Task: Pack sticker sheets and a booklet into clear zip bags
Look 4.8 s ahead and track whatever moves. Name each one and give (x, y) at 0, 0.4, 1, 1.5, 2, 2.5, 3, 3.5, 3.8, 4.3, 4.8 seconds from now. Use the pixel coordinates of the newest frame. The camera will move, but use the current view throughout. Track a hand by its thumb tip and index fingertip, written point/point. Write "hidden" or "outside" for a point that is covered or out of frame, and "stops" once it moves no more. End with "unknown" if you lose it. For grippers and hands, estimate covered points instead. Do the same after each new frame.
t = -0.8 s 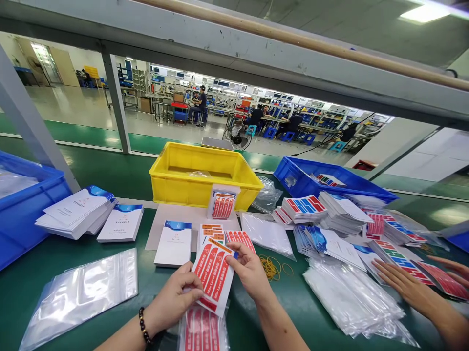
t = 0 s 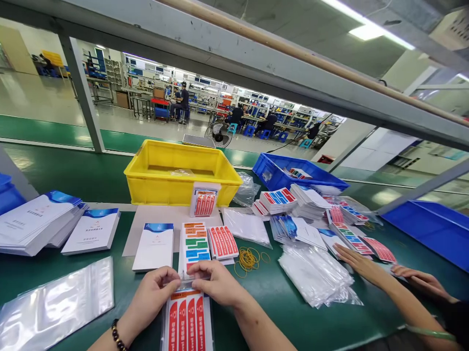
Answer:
red sticker sheets bundled with booklet: (187, 322) (187, 322) (186, 329) (184, 338) (185, 328) stops
clear zip bag: (187, 319) (187, 319) (186, 325) (183, 334) (188, 330) (188, 330) hidden hidden hidden hidden hidden
clear zip bag: (59, 304) (59, 304) (59, 304) (59, 304) (39, 324) (28, 348) (159, 324) (162, 320) (167, 323) (170, 325) (159, 341)
left hand: (183, 280)/(177, 288) (184, 281)/(176, 290) (188, 285)/(180, 294) (186, 286)/(182, 295) (93, 285)/(79, 310) (94, 301)/(83, 325) (176, 270)/(173, 288) (180, 286)/(170, 301) (174, 279)/(164, 292) (172, 295)/(168, 303) (172, 319)/(162, 336)
right hand: (192, 286)/(185, 276) (193, 283)/(188, 284) (192, 286)/(192, 293) (190, 289)/(189, 298) (194, 279)/(192, 284) (183, 287)/(182, 303) (186, 287)/(173, 272) (184, 280)/(187, 296) (176, 294)/(177, 273) (187, 302)/(202, 303) (163, 272)/(153, 257)

